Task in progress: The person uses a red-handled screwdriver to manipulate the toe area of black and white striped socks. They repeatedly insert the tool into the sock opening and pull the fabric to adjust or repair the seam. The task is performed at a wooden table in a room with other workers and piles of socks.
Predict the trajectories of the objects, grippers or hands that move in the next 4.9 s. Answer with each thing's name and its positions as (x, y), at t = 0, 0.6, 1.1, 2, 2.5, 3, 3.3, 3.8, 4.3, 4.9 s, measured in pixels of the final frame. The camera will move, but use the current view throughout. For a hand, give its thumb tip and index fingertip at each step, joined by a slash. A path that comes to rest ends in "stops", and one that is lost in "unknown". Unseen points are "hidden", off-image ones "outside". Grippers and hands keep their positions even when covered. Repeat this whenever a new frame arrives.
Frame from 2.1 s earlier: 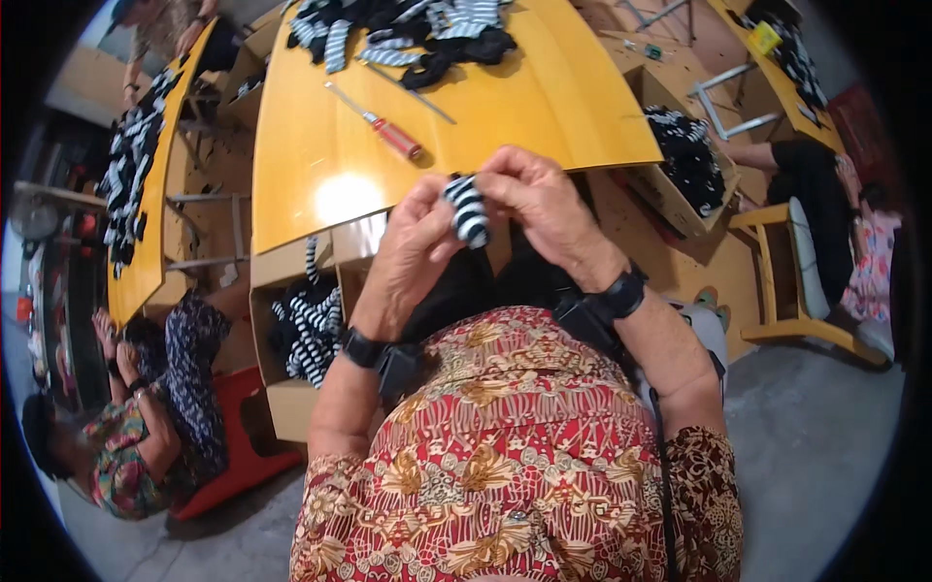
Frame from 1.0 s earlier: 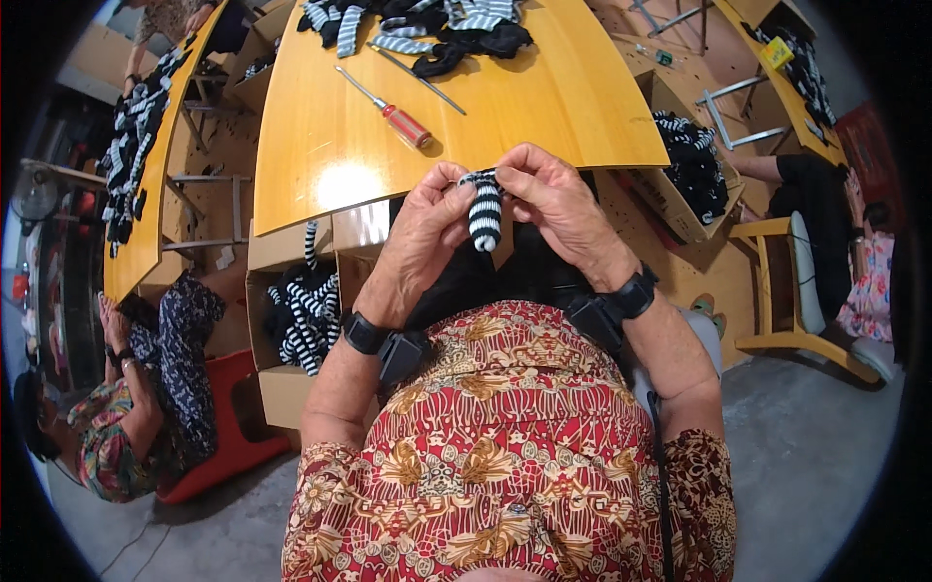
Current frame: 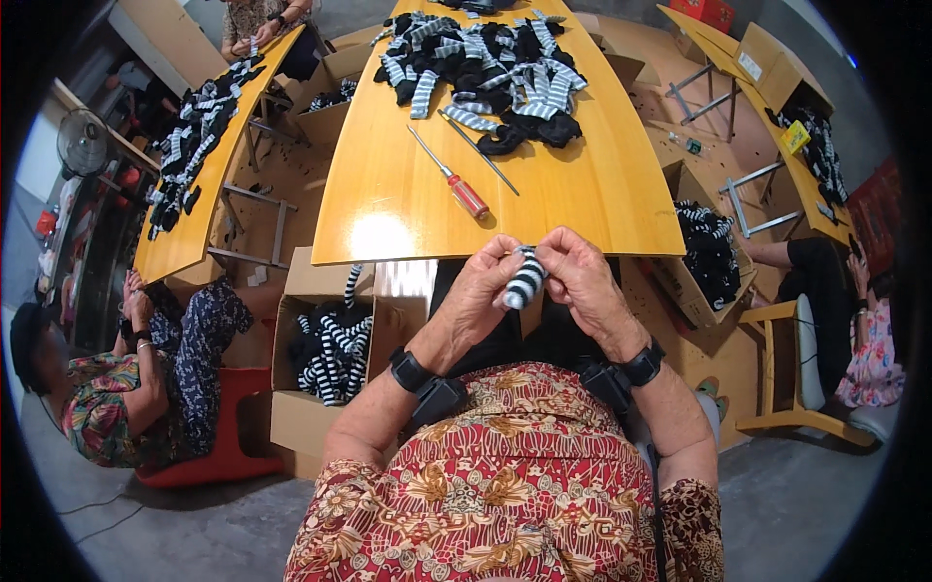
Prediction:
black and white striped sock: (524, 279) (533, 300) (515, 323) (509, 315) (518, 294) (527, 302) (508, 273) (496, 282) (497, 280) (503, 309)
left hand: (520, 253)/(522, 251) (522, 283)/(529, 278) (522, 302)/(519, 299) (507, 311)/(514, 291) (506, 295)/(516, 285) (542, 337)/(544, 279) (509, 285)/(500, 251) (505, 288)/(490, 274) (512, 294)/(511, 277) (509, 332)/(511, 318)
right hand: (542, 251)/(542, 257) (533, 264)/(534, 268) (537, 314)/(535, 307) (508, 330)/(510, 333) (528, 310)/(523, 309) (553, 300)/(550, 308) (548, 287)/(537, 301) (516, 297)/(518, 258) (507, 293)/(511, 273) (518, 291)/(517, 281)

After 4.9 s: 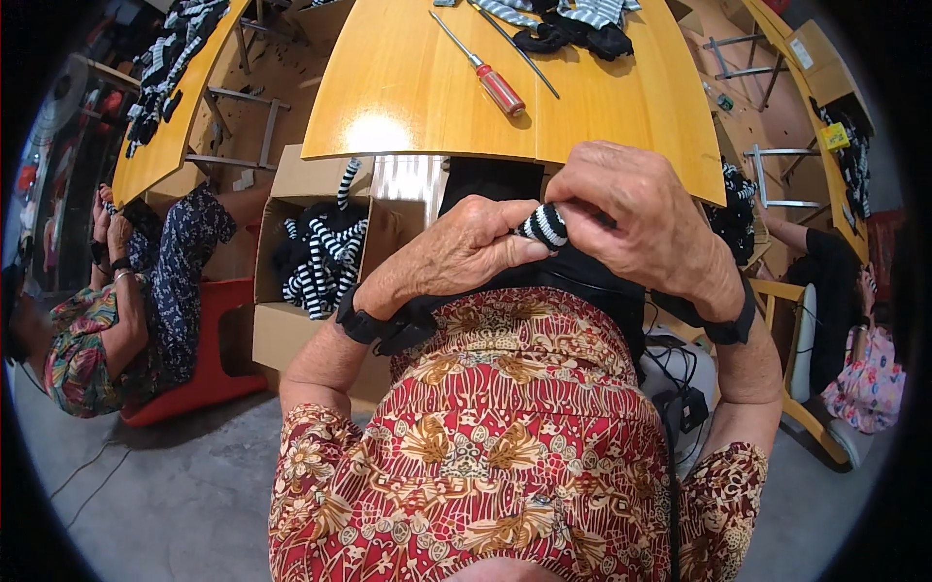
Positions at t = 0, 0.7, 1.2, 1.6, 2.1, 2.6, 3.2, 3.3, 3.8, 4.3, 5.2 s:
black and white striped sock: (543, 226) (523, 231) (444, 147) (422, 146) (398, 121) (415, 117) (402, 95) (401, 97) (406, 96) (435, 98) (466, 67)
red-handled screwdriver: (485, 71) (485, 71) (482, 71) (507, 96) (580, 233) (554, 225) (576, 223) (575, 230) (564, 238) (561, 223) (587, 201)
left hand: (547, 254)/(546, 238) (531, 259)/(535, 247) (451, 146)/(464, 117) (390, 110)/(419, 95) (362, 95)/(388, 90) (388, 89)/(406, 84) (367, 74)/(398, 60) (364, 75)/(399, 57) (372, 74)/(404, 60) (404, 61)/(433, 51) (461, 39)/(505, 44)
right hand: (569, 206)/(568, 194) (556, 252)/(555, 227) (494, 91)/(496, 71) (526, 117)/(517, 96) (614, 271)/(599, 224) (583, 259)/(569, 213) (604, 257)/(595, 209) (605, 266)/(594, 217) (591, 271)/(578, 221) (590, 251)/(579, 202) (612, 238)/(606, 189)

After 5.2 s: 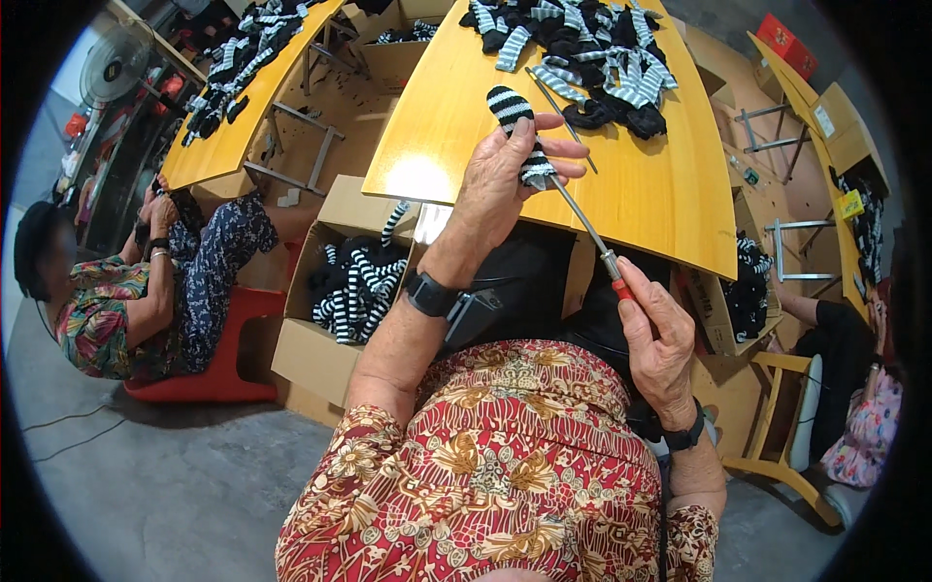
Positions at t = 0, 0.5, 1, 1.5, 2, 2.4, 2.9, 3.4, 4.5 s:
black and white striped sock: (524, 140) (550, 159) (553, 159) (496, 143) (538, 150) (521, 152) (511, 160) (500, 158) (512, 136)
red-handled screwdriver: (612, 268) (622, 271) (625, 265) (595, 272) (602, 268) (585, 233) (594, 252) (579, 239) (592, 240)
left hand: (524, 115)/(558, 121) (587, 189)/(587, 227) (508, 140)/(539, 129) (446, 103)/(510, 87) (485, 121)/(553, 94) (473, 115)/(519, 102) (461, 92)/(530, 77) (442, 92)/(482, 78) (472, 94)/(489, 92)
right hand: (629, 301)/(628, 258) (634, 301)/(636, 261) (635, 298)/(634, 256) (609, 303)/(607, 264) (607, 281)/(606, 238) (595, 262)/(586, 222) (597, 268)/(595, 225) (592, 269)/(587, 227) (607, 268)/(605, 232)

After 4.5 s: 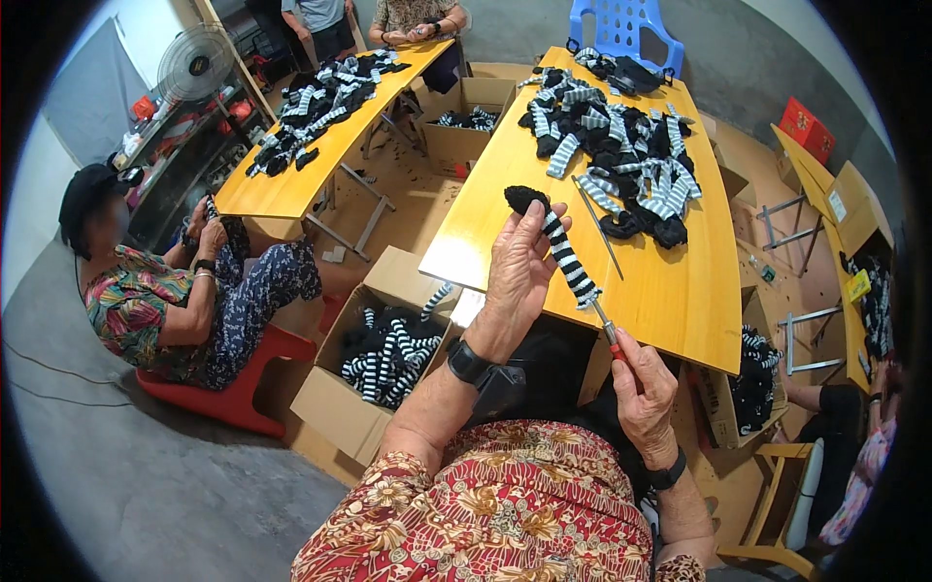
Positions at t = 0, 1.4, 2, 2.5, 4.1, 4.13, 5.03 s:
black and white striped sock: (558, 244) (560, 262) (560, 264) (561, 269) (566, 277) (566, 277) (582, 267)
left hand: (531, 206)/(544, 204) (536, 220)/(549, 223) (539, 222)/(551, 227) (543, 226)/(556, 232) (545, 237)/(560, 241) (545, 237)/(560, 241) (543, 233)/(553, 233)

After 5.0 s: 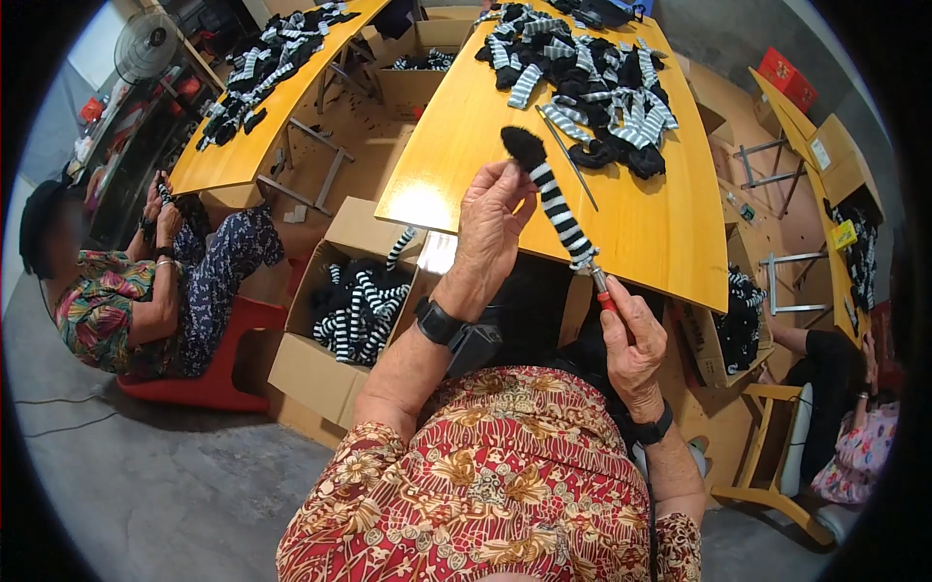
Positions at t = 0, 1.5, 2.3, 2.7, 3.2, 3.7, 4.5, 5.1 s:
black and white striped sock: (552, 198) (553, 196) (555, 234) (553, 227) (556, 236) (543, 228) (554, 225) (580, 215)
red-handled screwdriver: (601, 287) (604, 281) (611, 302) (610, 302) (613, 303) (619, 303) (622, 314) (635, 310)
left hand: (505, 163)/(516, 163) (496, 161)/(523, 159) (546, 178)/(563, 186) (539, 165)/(559, 172) (511, 157)/(539, 164) (507, 175)/(507, 168) (515, 173)/(534, 168) (539, 191)/(543, 179)
right hand: (606, 311)/(610, 280) (610, 305)/(613, 273) (616, 319)/(614, 289) (619, 316)/(618, 286) (619, 315)/(618, 284) (637, 326)/(632, 295) (635, 338)/(635, 306) (640, 327)/(644, 296)

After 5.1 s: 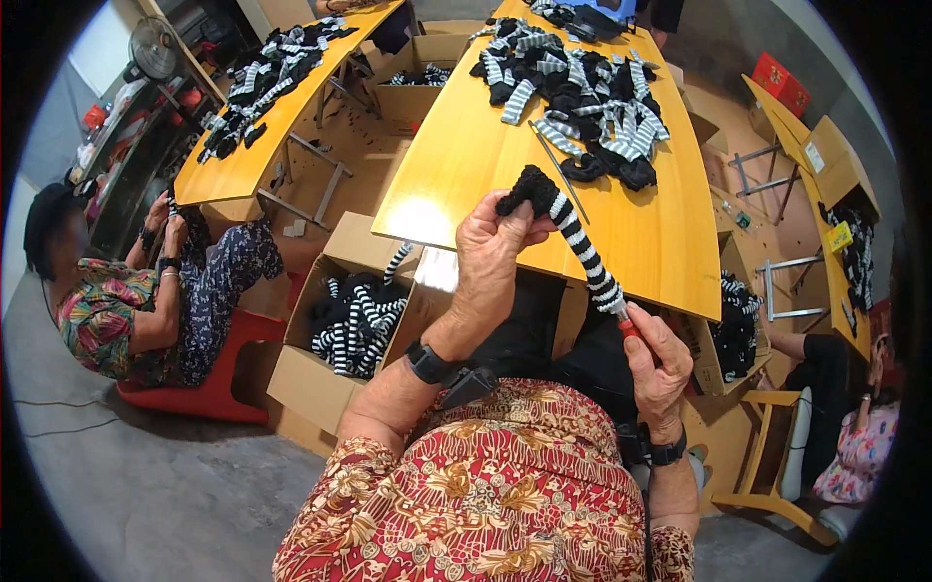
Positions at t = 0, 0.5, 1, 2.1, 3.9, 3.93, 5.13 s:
black and white striped sock: (568, 227) (555, 227) (550, 221) (541, 227) (566, 235) (567, 234) (552, 256)
left hand: (528, 205)/(532, 193) (507, 185)/(517, 183) (520, 193)/(542, 186) (532, 205)/(553, 202) (524, 209)/(535, 201) (519, 207)/(529, 196) (498, 213)/(508, 195)

